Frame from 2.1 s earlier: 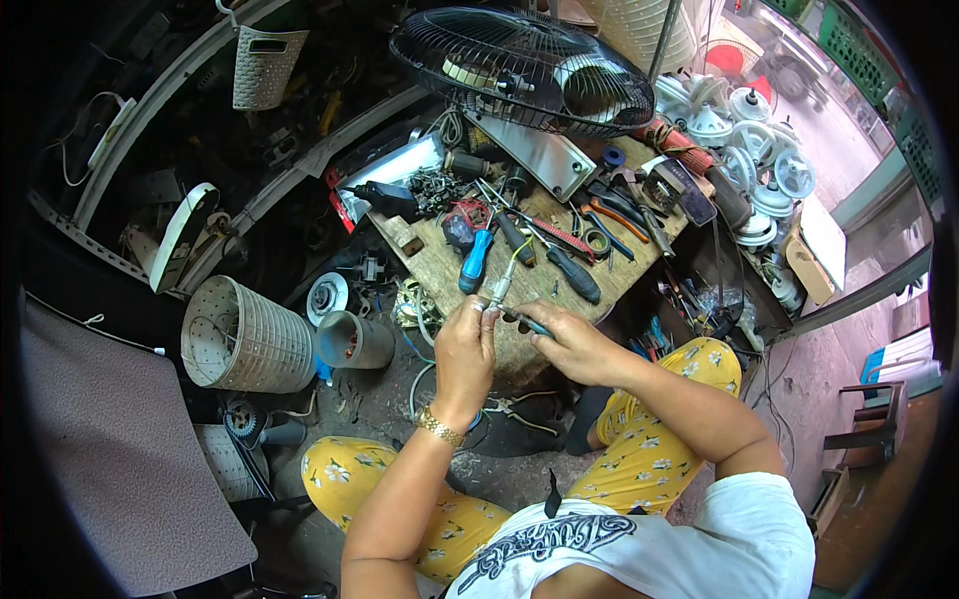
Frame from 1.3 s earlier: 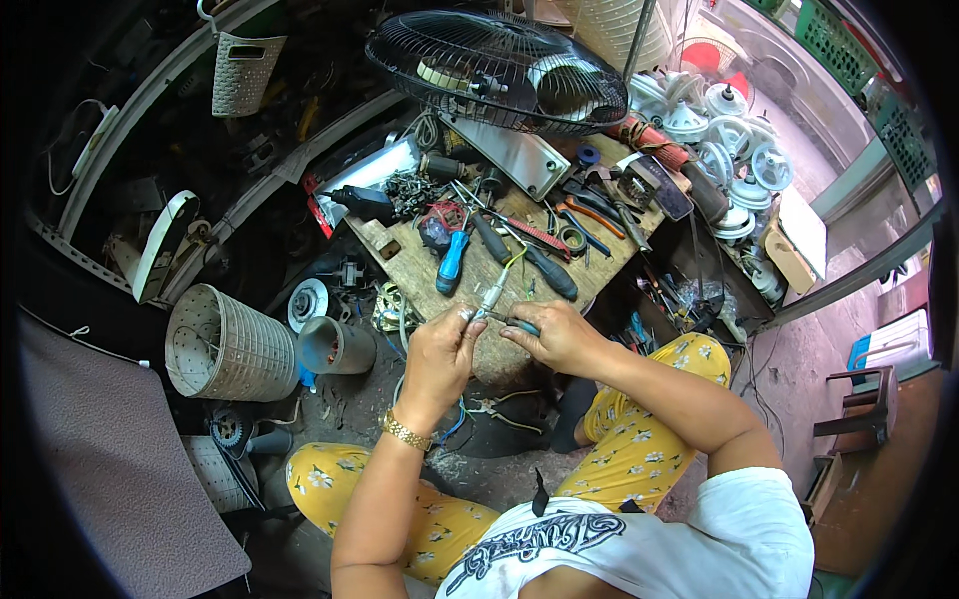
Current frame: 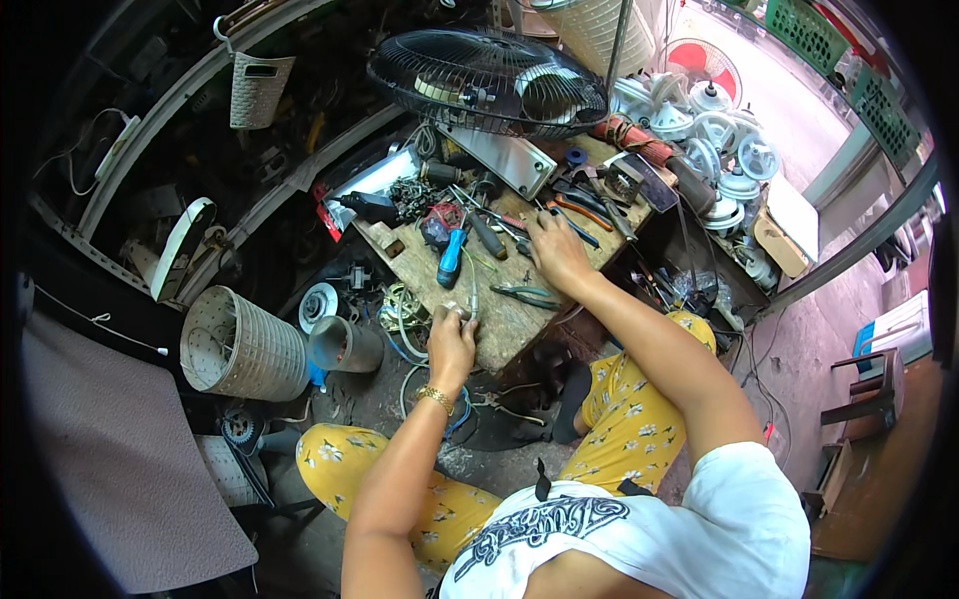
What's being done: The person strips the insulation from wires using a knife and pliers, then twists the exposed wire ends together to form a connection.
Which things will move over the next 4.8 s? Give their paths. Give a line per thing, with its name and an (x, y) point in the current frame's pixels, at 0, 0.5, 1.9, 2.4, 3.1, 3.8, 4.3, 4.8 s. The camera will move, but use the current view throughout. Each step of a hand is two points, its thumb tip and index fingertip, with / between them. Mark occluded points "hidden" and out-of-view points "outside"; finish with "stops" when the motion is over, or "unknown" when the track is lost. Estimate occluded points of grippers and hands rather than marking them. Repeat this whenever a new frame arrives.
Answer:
grey cable with yellow-green wire end: (474, 304) (493, 347) (508, 335) (506, 335) (499, 331) (514, 340) stops
red-handled knife: (517, 225) (530, 234) (501, 354) (498, 351) (499, 352) stops
left hand: (472, 321)/(465, 318) (487, 367)/(480, 364) (494, 352)/(492, 349) (494, 351)/(492, 348) (493, 346)/(490, 343) (502, 357)/(498, 356) stops
right hand: (530, 247)/(530, 225) (530, 264)/(534, 251) (527, 362)/(528, 354) (526, 361)/(526, 351) (521, 352)/(521, 341) (528, 363)/(531, 357) (525, 358)/(530, 355) (529, 368)/(532, 362)

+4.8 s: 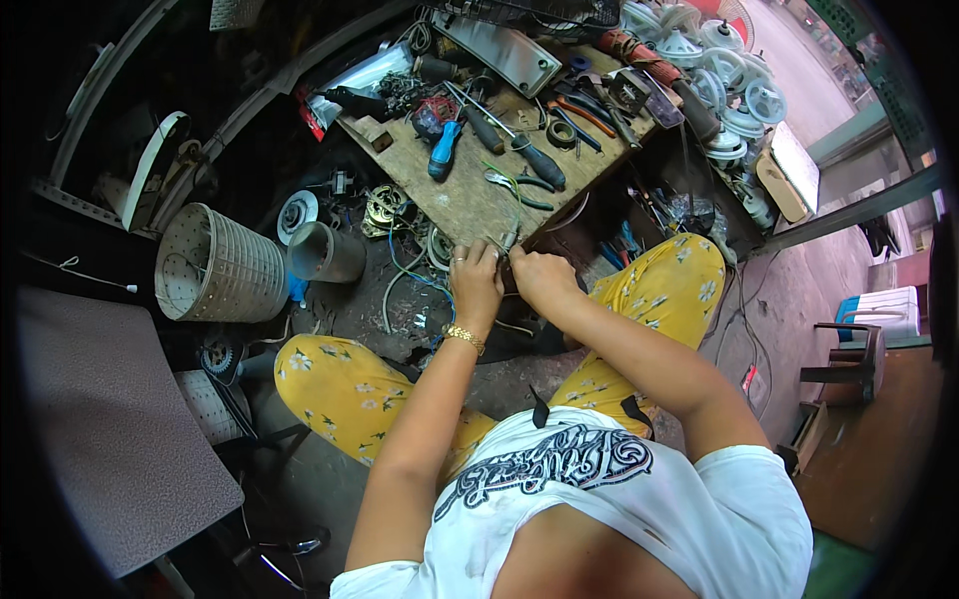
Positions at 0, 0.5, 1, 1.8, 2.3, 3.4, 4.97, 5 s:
grey cable with yellow-green wire end: (508, 240) (507, 233) (509, 236) (508, 237) (508, 240) (505, 239) (436, 200) (439, 199)
red-handled knife: (501, 250) (502, 241) (503, 240) (499, 244) hidden (497, 244) (528, 131) (528, 131)
left hand: (495, 262)/(494, 256) (497, 256)/(495, 248) (496, 258)/(492, 253) (496, 258)/(490, 250) (500, 264)/(499, 254) (497, 259)/(496, 255) (434, 215)/(435, 214) (435, 214)/(437, 212)
right hand: (524, 268)/(527, 262) (510, 252)/(518, 254) (520, 259)/(528, 255) (519, 260)/(524, 255) (520, 263)/(526, 255) (517, 259)/(524, 256) (517, 191)/(521, 177) (523, 192)/(525, 178)

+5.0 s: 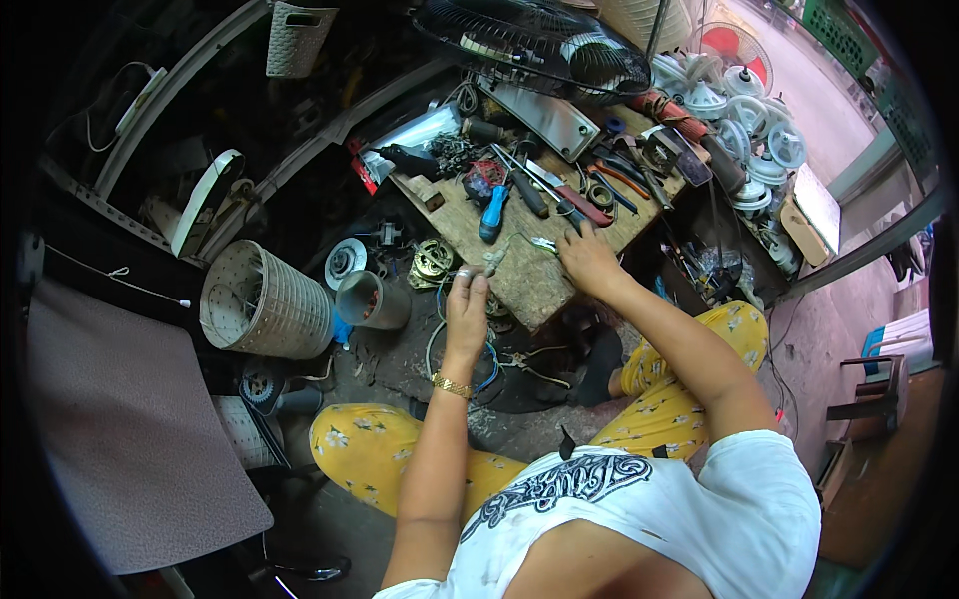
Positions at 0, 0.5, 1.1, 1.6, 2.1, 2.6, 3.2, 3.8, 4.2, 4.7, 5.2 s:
grey cable with yellow-green wire end: (490, 264) (464, 251) (426, 205) (388, 205) (385, 220) (405, 234) (393, 208) (372, 246) (399, 222) (393, 213) (383, 205)
green-handled pliers: (550, 247) (567, 230) (534, 244) (546, 247) stops
red power drill: hidden hidden hidden (712, 359) (696, 349) (696, 359) (696, 371) (702, 376) stops
left hand: (487, 278)/(488, 276) (461, 268)/(462, 268) (422, 219)/(425, 216) (381, 228)/(384, 220) (380, 236)/(384, 230) (399, 254)/(402, 251) (391, 228)/(394, 227) (371, 262)/(374, 259) (396, 238)/(398, 238) (387, 224)/(390, 226) (379, 217)/(382, 218)
right hand: (565, 256)/(566, 242) (575, 233)/(580, 209) (544, 239)/(555, 233) (760, 242)/(754, 245) (667, 367)/(685, 347) (673, 367)/(700, 347) (683, 386)/(706, 360) (675, 245)/(672, 236) (657, 436)/(661, 432) (675, 449)/(677, 447) (671, 425)/(673, 424)

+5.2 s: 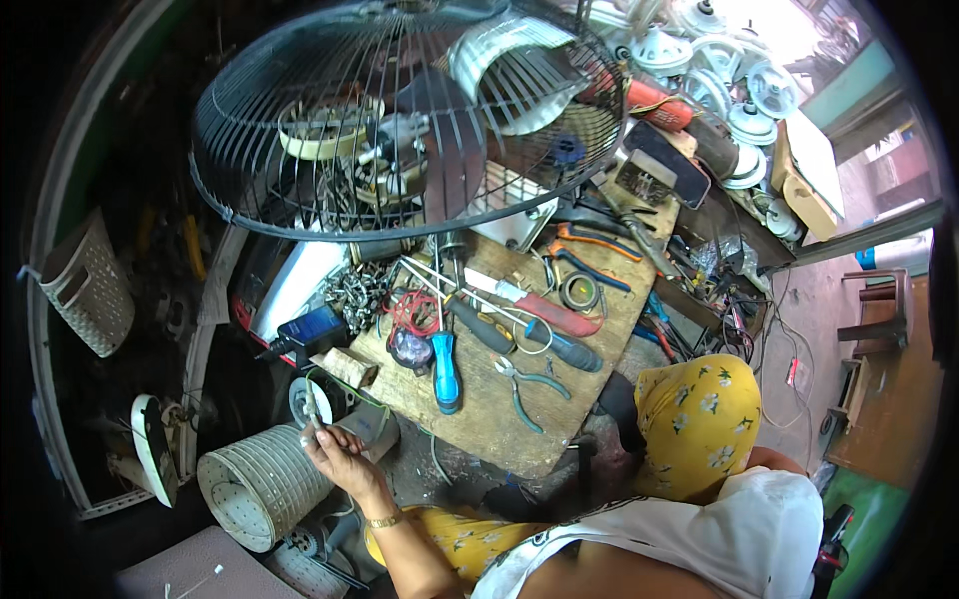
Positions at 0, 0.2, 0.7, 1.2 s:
grey cable with yellow-green wire end: (312, 407) (315, 427) (346, 486) (429, 464)
left hand: (317, 431)/(319, 421) (323, 447)/(324, 436) (359, 505)/(354, 493) (431, 477)/(437, 473)
right hand: (694, 437)/(696, 433) (690, 429)/(691, 426) (678, 394)/(678, 390) (728, 337)/(721, 330)

